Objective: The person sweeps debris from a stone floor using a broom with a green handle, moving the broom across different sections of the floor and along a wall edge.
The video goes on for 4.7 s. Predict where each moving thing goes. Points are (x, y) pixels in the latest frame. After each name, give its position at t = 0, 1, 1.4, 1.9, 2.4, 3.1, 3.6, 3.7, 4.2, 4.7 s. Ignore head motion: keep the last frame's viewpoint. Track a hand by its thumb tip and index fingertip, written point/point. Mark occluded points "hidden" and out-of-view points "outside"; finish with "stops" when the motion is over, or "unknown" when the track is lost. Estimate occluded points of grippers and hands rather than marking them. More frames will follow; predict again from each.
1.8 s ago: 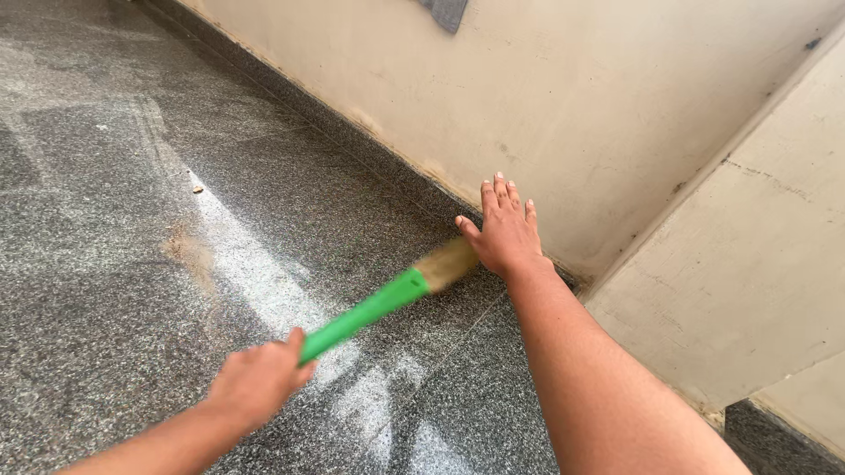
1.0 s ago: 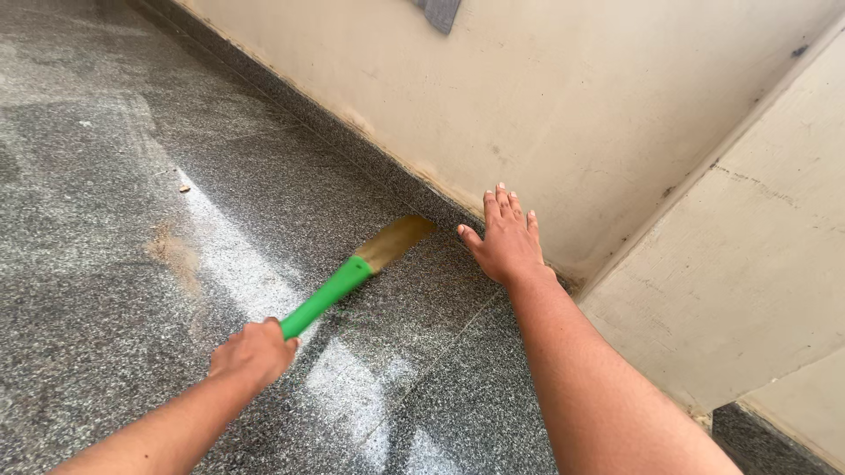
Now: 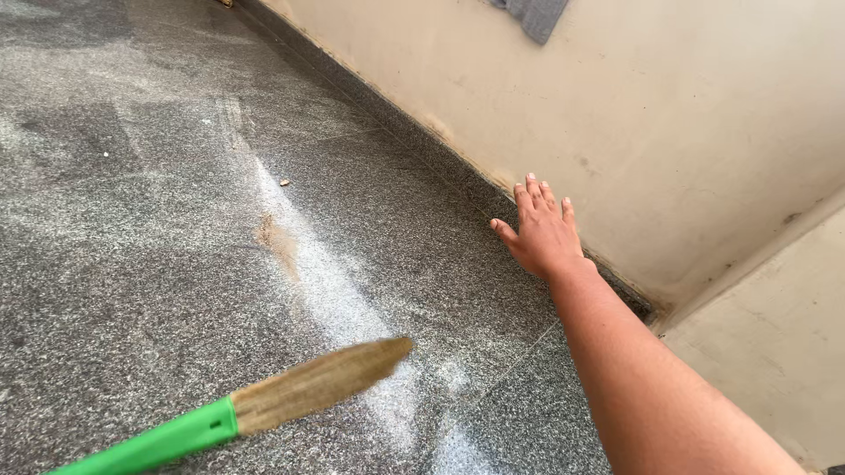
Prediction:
grass broom with green handle: (165, 442) (310, 410) (282, 304) (318, 302) (350, 279) (379, 159) (331, 165) (299, 157) (80, 209) outside
left hand: (86, 423)/(56, 421) (163, 465)/(157, 450) (192, 366)/(170, 362) (223, 342)/(199, 332) (307, 324)/(289, 311) (389, 202)/(394, 215) (221, 219)/(208, 166) (142, 207)/(117, 149) outside outside
right hand: (495, 221)/(522, 183) (487, 220)/(511, 181) (489, 225)/(514, 187) (487, 223)/(510, 185) (480, 226)/(507, 192) (390, 231)/(407, 232) (373, 239)/(396, 220) (354, 227)/(385, 214) (179, 235)/(203, 206) (75, 283)/(94, 250)

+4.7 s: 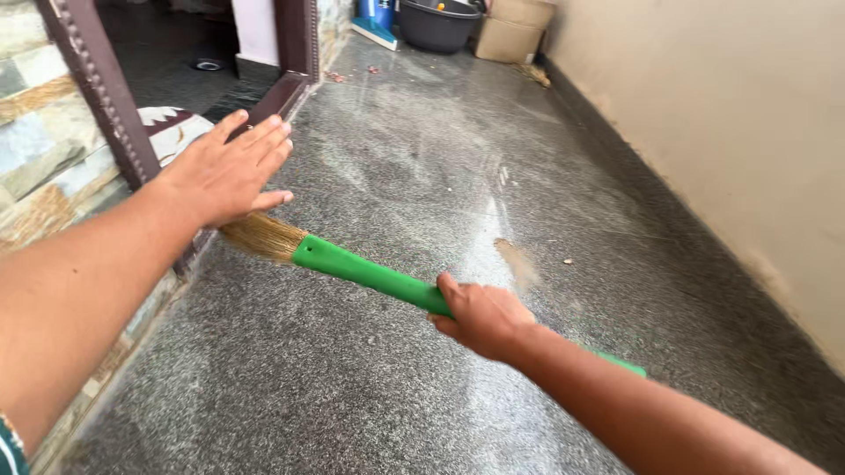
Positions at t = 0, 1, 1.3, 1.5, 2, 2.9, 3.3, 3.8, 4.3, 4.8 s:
grass broom with green handle: (366, 273) (365, 262) (291, 324) (355, 297) (354, 277) (345, 287) (333, 305) (356, 335) (340, 327) (371, 294)
left hand: (285, 196)/(286, 137) (194, 220)/(179, 150) (224, 241)/(218, 177) (220, 266)/(214, 208) (205, 260)/(192, 202) (214, 264)/(207, 203) stops
right hand: (430, 320)/(448, 296) (401, 322)/(418, 309) (344, 370)/(364, 362) (399, 355)/(414, 347) (400, 344)/(415, 333) (393, 358)/(402, 331) (362, 362)/(370, 339) (411, 401)/(408, 355) (401, 381)/(396, 341) (415, 341)/(413, 313)

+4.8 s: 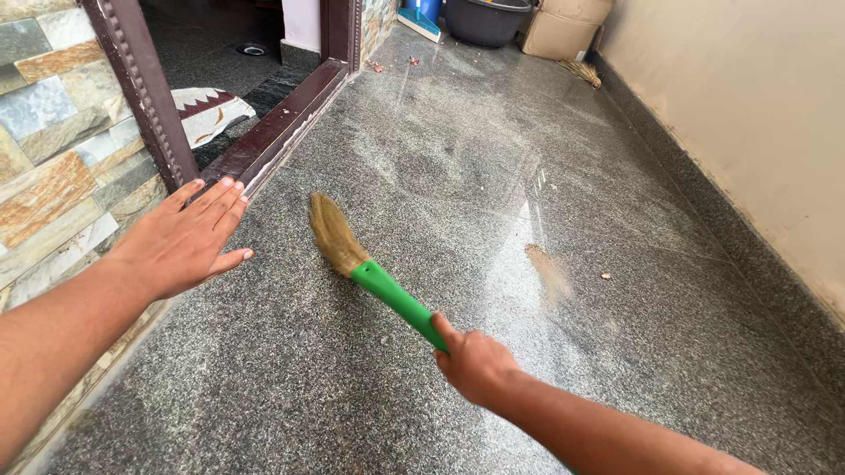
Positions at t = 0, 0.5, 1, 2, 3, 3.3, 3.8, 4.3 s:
grass broom with green handle: (396, 297) (396, 293) (329, 327) (348, 251) (447, 279) (500, 266) (492, 356) (505, 277)
left hand: (246, 255)/(242, 196) (247, 256)/(248, 197) (237, 255)/(232, 197) (256, 259)/(251, 205) (267, 255)/(267, 204) (277, 256)/(283, 202) (339, 273)/(345, 222) (371, 271)/(378, 220)
right hand: (438, 351)/(439, 321) (436, 348)/(434, 310) (380, 390)/(381, 348) (356, 292)/(367, 274) (472, 336)/(478, 306) (532, 337)/(542, 304) (569, 427)/(579, 410) (555, 343)/(572, 329)

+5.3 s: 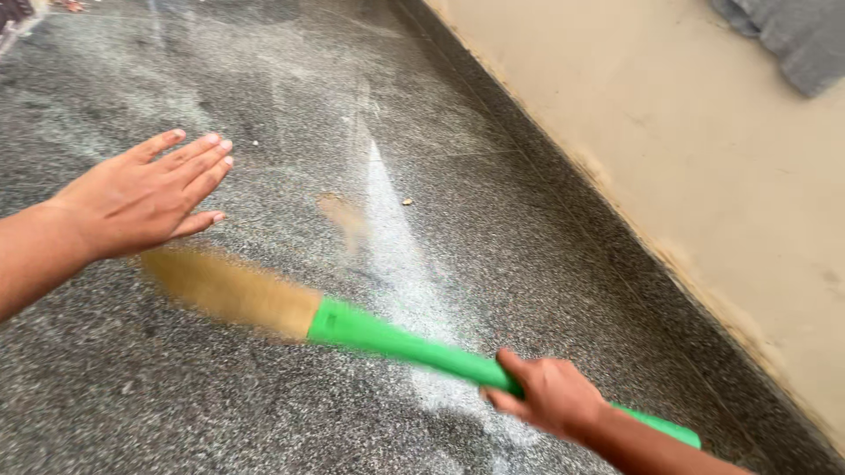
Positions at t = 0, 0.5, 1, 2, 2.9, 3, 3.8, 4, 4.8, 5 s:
grass broom with green handle: (389, 342) (474, 324) (393, 256) (364, 263) (354, 212) (327, 214) (363, 220) (360, 232) (415, 210) (367, 172)
left hand: (214, 220)/(231, 157) (232, 254)/(259, 198) (232, 224)/(248, 172) (252, 226)/(267, 175) (239, 222)/(250, 168) (229, 215)/(239, 161) (236, 219)/(246, 166) (238, 221)/(249, 168) (351, 207)/(327, 204) (386, 191)/(391, 212)
right hand: (487, 390)/(507, 383) (541, 367)/(559, 368) (447, 320)/(458, 321) (405, 320)/(427, 334) (370, 274)/(392, 275) (355, 281)/(375, 278) (371, 270)/(393, 251) (398, 292)/(420, 278) (426, 274)/(443, 290) (384, 235)/(368, 258)

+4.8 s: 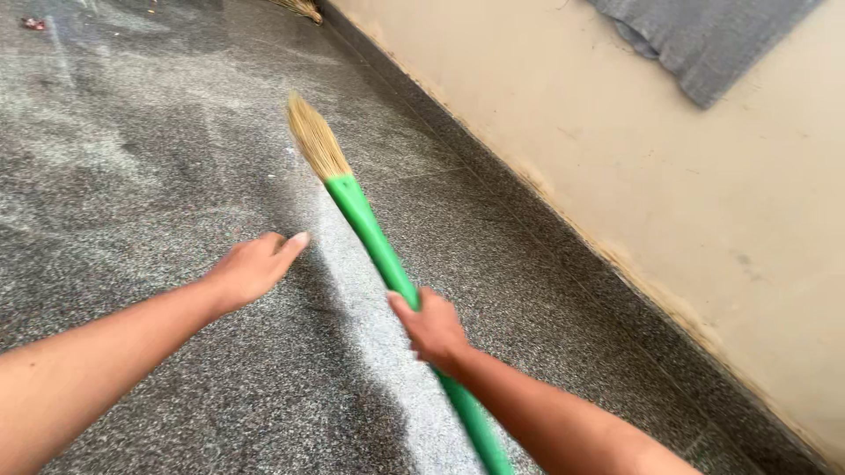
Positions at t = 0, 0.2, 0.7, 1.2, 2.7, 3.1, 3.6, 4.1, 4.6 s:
grass broom with green handle: (371, 235) (320, 203) (298, 209) (296, 402) (326, 265) (367, 269) (442, 358) (364, 227) (422, 277)
left hand: (306, 239)/(279, 238) (343, 221)/(348, 240) (253, 270)/(227, 248) (236, 418)/(222, 387) (295, 304)/(273, 293) (319, 314)/(311, 299) (399, 382)/(399, 350) (317, 294)/(301, 265) (387, 357)/(372, 346)
right hand: (390, 296)/(408, 309) (345, 264)/(330, 288) (423, 230)/(433, 248) (415, 241)/(435, 253) (412, 304)/(413, 261) (413, 296)/(421, 254) (413, 292)/(427, 256) (413, 279)/(438, 282) (417, 269)/(453, 258)

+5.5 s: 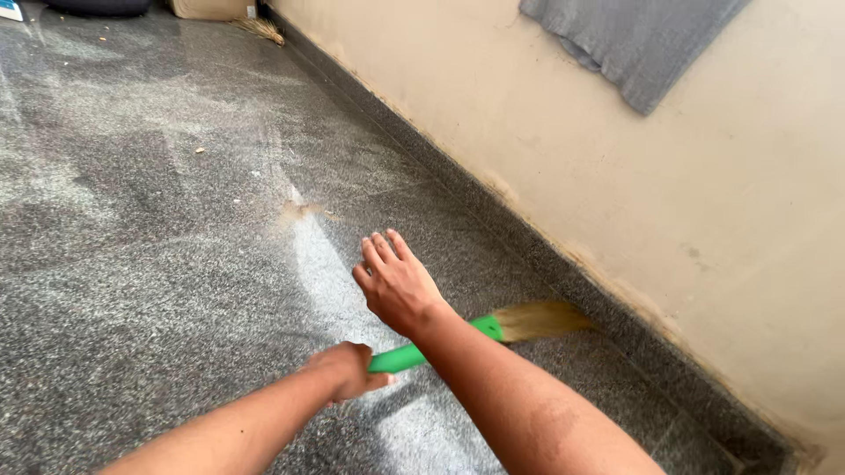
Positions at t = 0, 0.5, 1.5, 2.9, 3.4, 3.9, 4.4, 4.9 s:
grass broom with green handle: (409, 355) (340, 253) (333, 229) (274, 342) (208, 282) (236, 272) (112, 276) (210, 244)
left hand: (391, 385)/(362, 380) (301, 312)/(275, 314) (319, 276)/(299, 289) (130, 413)/(105, 414) (128, 351)/(94, 365) (120, 352)/(86, 359) (55, 344)/(7, 355) (126, 318)/(91, 325)
right hand: (369, 286)/(366, 265) (400, 281)/(399, 256) (419, 295)/(420, 258) (394, 291)/(397, 257) (386, 295)/(383, 254) (388, 298)/(389, 259) (385, 297)/(387, 261) (381, 300)/(381, 263)

